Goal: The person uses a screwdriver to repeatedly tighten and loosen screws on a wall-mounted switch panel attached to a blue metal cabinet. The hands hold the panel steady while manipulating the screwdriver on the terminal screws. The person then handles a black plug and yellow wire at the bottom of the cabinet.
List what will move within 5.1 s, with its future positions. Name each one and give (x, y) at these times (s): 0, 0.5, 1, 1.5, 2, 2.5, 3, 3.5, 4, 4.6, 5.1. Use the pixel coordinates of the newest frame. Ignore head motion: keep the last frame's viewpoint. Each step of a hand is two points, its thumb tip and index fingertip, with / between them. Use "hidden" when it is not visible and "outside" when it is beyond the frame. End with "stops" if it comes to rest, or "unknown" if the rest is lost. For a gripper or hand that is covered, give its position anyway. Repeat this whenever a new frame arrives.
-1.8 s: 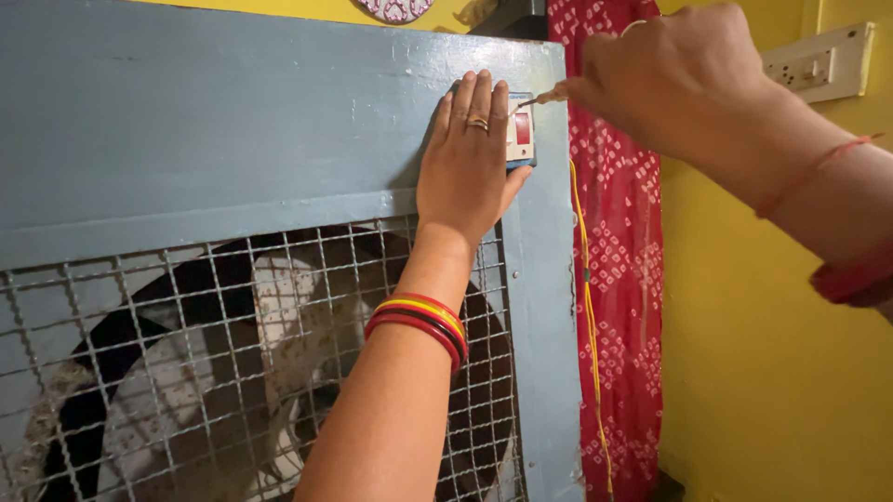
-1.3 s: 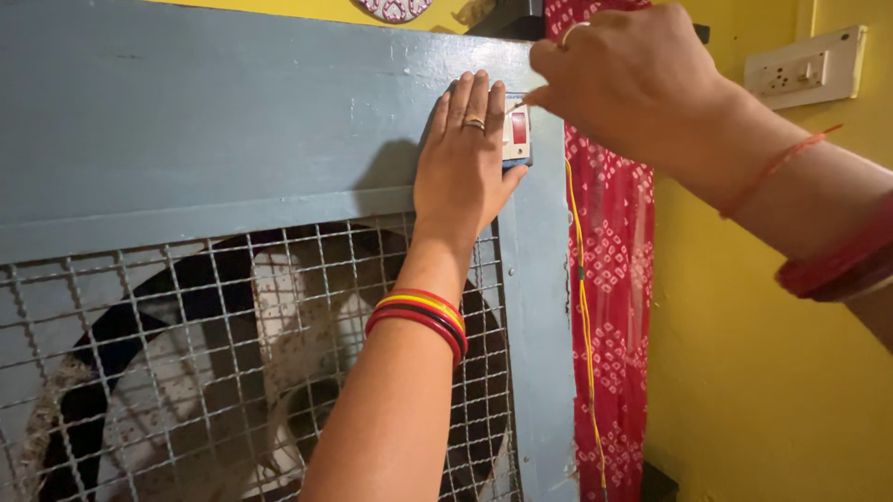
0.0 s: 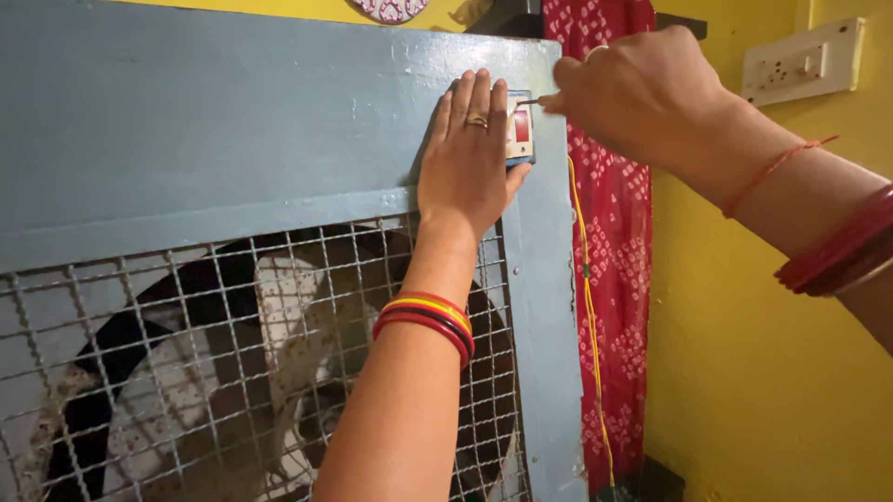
translucent amber tester screwdriver: (546, 100) (557, 93) (546, 96) (541, 100) (541, 95) (545, 96) (548, 99) (558, 102) (552, 101) (549, 88) (586, 61)
left hand: (526, 165)/(496, 81) (530, 164)/(499, 79) (530, 163)/(499, 80) (529, 163)/(499, 80) (527, 162)/(498, 79) (522, 164)/(498, 82) (525, 163)/(499, 80) (528, 165)/(500, 77) (529, 163)/(501, 81) (531, 162)/(501, 79) (523, 121)/(517, 100)
right hand: (561, 116)/(588, 91) (582, 104)/(589, 93) (577, 104)/(578, 91) (567, 105)/(580, 89) (573, 99)/(574, 89) (556, 93)/(569, 111) (550, 100)/(559, 110) (574, 98)/(566, 103) (563, 91)/(562, 117) (583, 100)/(577, 89) (548, 88)/(557, 92)

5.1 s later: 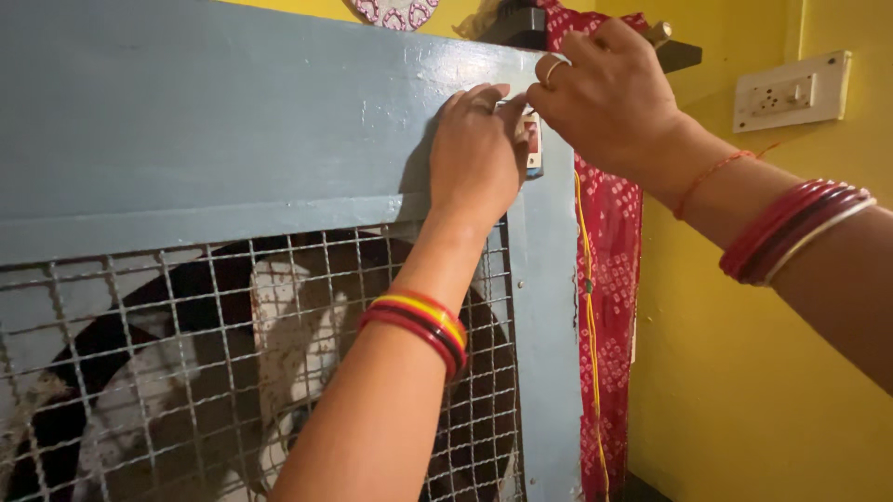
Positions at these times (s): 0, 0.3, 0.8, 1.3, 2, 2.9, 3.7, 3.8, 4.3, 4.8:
translucent amber tester screwdriver: (597, 72) (604, 77) (610, 90) (607, 78) (621, 69) (595, 65) (590, 80) (601, 69) (597, 65) (584, 72)
left hand: (532, 129)/(526, 108) (536, 111)/(529, 117) (540, 109)/(540, 112) (547, 108)/(544, 108) (588, 97)/(584, 84) (578, 101)/(573, 81) (572, 98)/(562, 89) (566, 102)/(557, 89) (569, 108)/(570, 81) (566, 114)/(555, 89)
right hand: (558, 97)/(567, 101) (565, 99)/(561, 92) (628, 55)/(661, 68) (627, 72)/(637, 55) (611, 82)/(630, 48) (613, 65)/(599, 38) (606, 87)/(606, 17) (599, 76)/(621, 22) (596, 69)/(608, 48) (584, 73)/(596, 60)

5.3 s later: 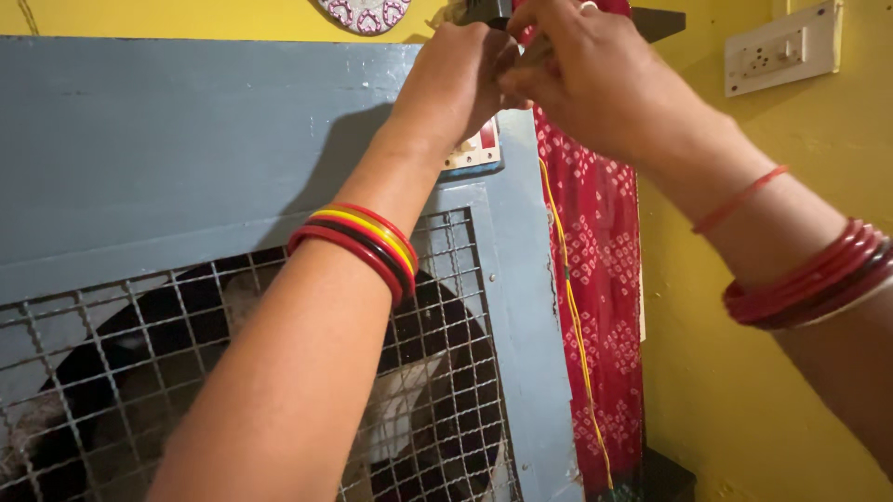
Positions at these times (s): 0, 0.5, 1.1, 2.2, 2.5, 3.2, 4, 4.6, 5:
translucent amber tester screwdriver: (529, 56) (512, 63) (503, 77) (527, 96) (535, 99) (521, 97) (538, 102) (533, 99) (521, 91)
left hand: (524, 97)/(519, 74) (508, 101)/(493, 81) (517, 103)/(504, 80) (500, 175)/(438, 72) (502, 176)/(444, 73) (506, 174)/(452, 76) (501, 172)/(443, 75) (504, 170)/(447, 72) (504, 166)/(449, 70)
right hand: (520, 65)/(528, 34) (513, 77)/(510, 40) (548, 85)/(501, 49) (561, 92)/(562, 86) (547, 98)/(565, 91) (535, 104)/(561, 80) (546, 101)/(568, 80) (544, 100)/(545, 87) (531, 95)/(542, 86)

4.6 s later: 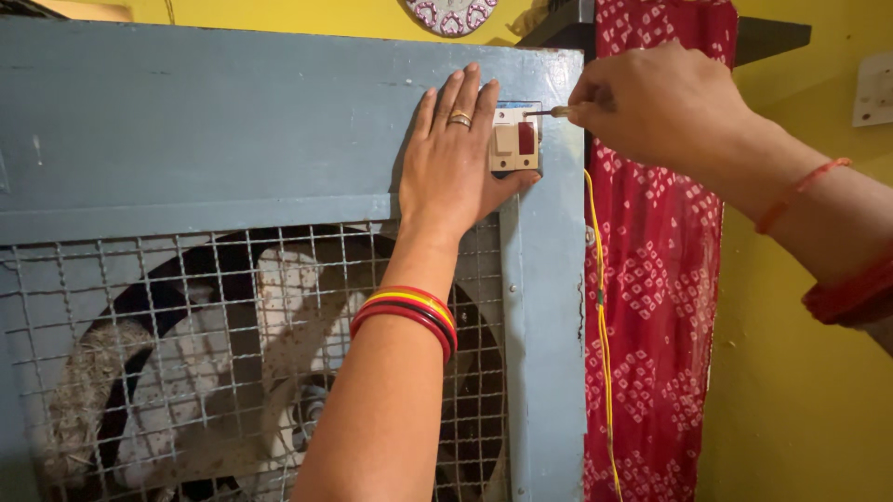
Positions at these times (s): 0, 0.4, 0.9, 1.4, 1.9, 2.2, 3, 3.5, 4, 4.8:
translucent amber tester screwdriver: (571, 112) (561, 103) (539, 105) (572, 105) (567, 107) (559, 101) (569, 102) (564, 104) (535, 107) (528, 86)
left hand: (534, 179)/(488, 79) (535, 175)/(490, 77) (535, 180)/(488, 80) (532, 179)/(485, 79) (533, 178)/(487, 81) (533, 179)/(488, 81) (533, 177)/(487, 80) (532, 176)/(509, 90) (532, 179)/(517, 101) (525, 114)/(527, 100)
right hand: (581, 113)/(586, 101) (570, 107)/(585, 99) (569, 93)/(566, 94) (585, 107)/(589, 94) (578, 114)/(583, 109) (582, 107)/(570, 96) (580, 98)/(579, 91) (585, 100)/(573, 98) (572, 99)/(559, 99) (559, 101)/(546, 95)

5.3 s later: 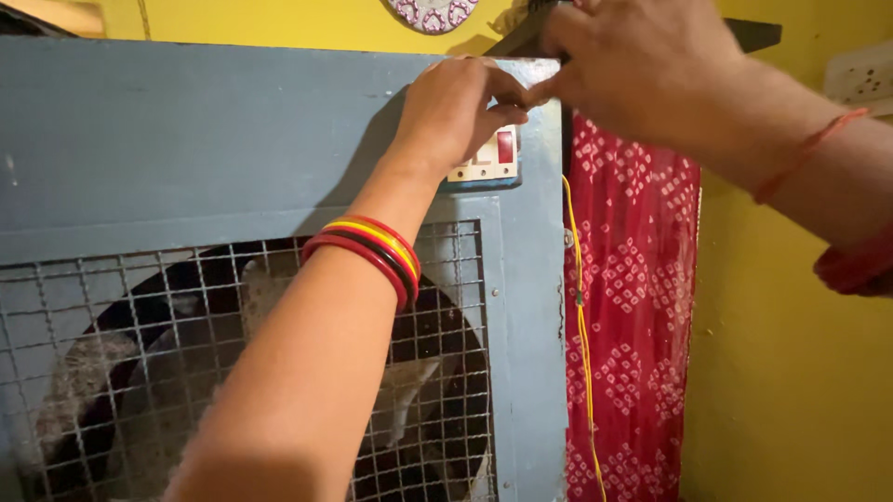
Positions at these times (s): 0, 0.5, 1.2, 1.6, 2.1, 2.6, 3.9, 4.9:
translucent amber tester screwdriver: (541, 92) (513, 85) (541, 89) (524, 104) (541, 86) hidden (559, 315) (542, 322)
left hand: (524, 117)/(521, 104) (528, 112)/(525, 96) (544, 111)/(542, 98) (543, 72)/(555, 71) (556, 94)/(543, 87) (529, 120)/(524, 104) (550, 260)/(521, 231) (536, 316)/(549, 275)
right hand: (552, 96)/(556, 76) (555, 75)/(540, 59) (569, 85)/(571, 75) (569, 84)/(549, 82) (581, 71)/(569, 54) (554, 112)/(532, 115) (583, 362)/(571, 338) (578, 339)/(561, 316)

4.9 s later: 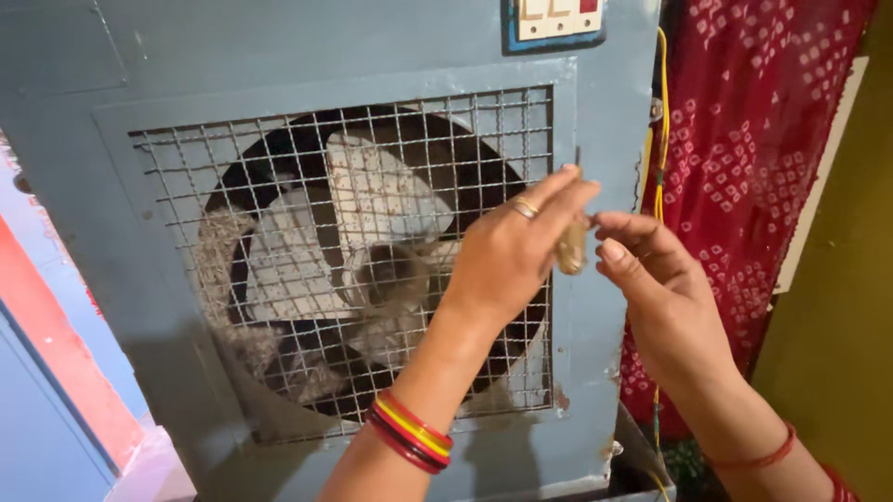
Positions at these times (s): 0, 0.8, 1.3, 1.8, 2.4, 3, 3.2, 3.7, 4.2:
translucent amber tester screwdriver: (572, 230) (561, 29) outside outside outside outside outside outside outside
left hand: (567, 223)/(586, 181) (605, 19)/outside outside outside outside outside outside outside outside
right hand: (610, 249)/(599, 223) (552, 112)/(611, 20) (558, 112)/(614, 28) stops

